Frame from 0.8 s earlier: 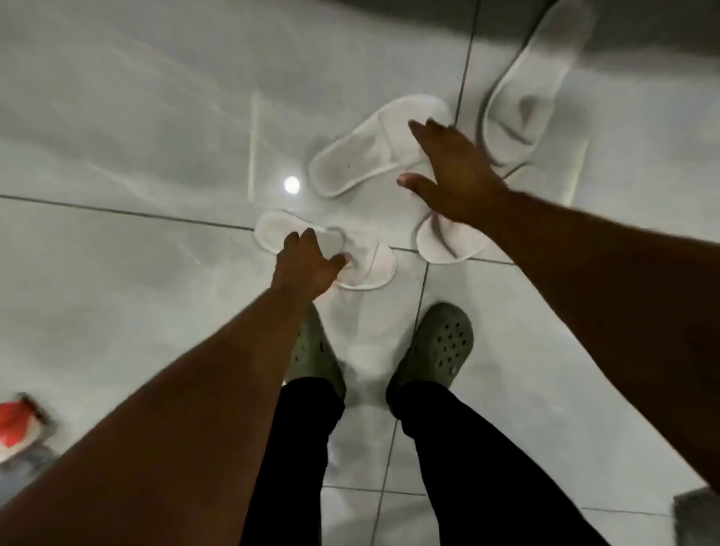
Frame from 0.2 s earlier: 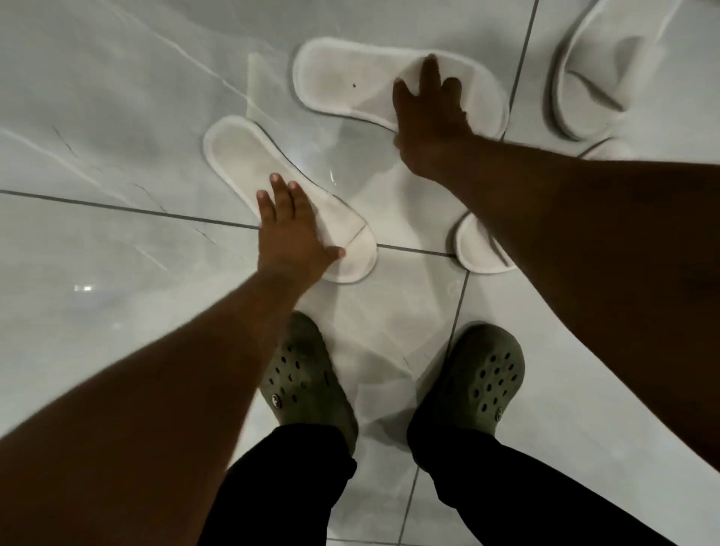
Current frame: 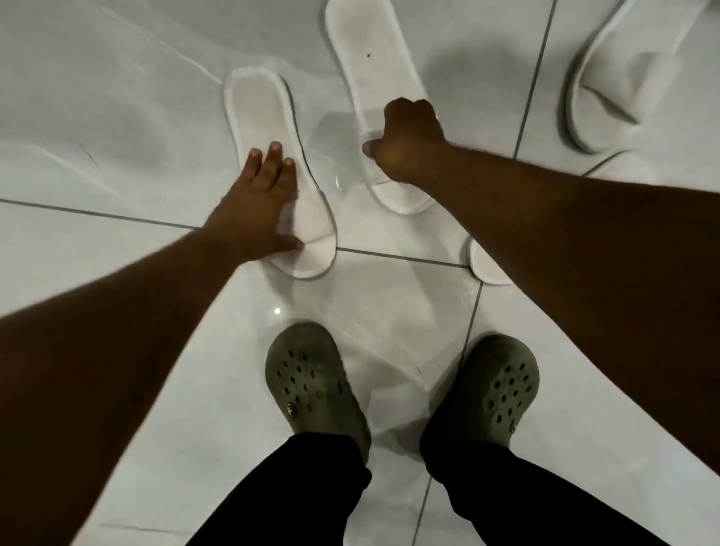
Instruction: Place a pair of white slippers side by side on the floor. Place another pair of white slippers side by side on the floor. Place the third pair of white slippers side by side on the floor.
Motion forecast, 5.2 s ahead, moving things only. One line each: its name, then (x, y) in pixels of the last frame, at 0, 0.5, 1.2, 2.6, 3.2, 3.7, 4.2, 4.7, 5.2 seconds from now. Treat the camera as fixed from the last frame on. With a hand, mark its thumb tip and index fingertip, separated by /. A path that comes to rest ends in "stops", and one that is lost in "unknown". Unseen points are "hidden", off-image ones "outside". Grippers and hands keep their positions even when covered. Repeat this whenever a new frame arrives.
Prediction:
white slipper: (280, 172) (255, 143) (248, 141) (248, 141) (239, 139) (46, 95) outside hidden hidden
white slipper: (380, 101) (352, 132) (334, 152) (334, 152) (313, 151) (145, 106) (144, 127) (144, 127) hidden
white slipper: (632, 62) (632, 62) (632, 62) (524, 172) (498, 197) (498, 197) (498, 197) (524, 175) (652, 204)
white slipper: (602, 180) (602, 180) (602, 180) (632, 199) (580, 192) (580, 192) (580, 192) (605, 203) outside
left hand: (303, 243)/(286, 155) (261, 219)/(266, 128) (331, 191)/(304, 80) (499, 276)/(513, 213) (247, 226)/(240, 147) (71, 187)/(55, 103) (184, 168)/(174, 61) (480, 239)/(528, 175) (639, 270)/(668, 206)
right hand: (371, 139)/(395, 112) (359, 229)/(350, 156) (419, 213)/(488, 147) (583, 248)/(646, 168) (330, 240)/(334, 152) (151, 188)/(165, 107) (316, 213)/(372, 131) (538, 260)/(586, 198) (679, 274)/outside

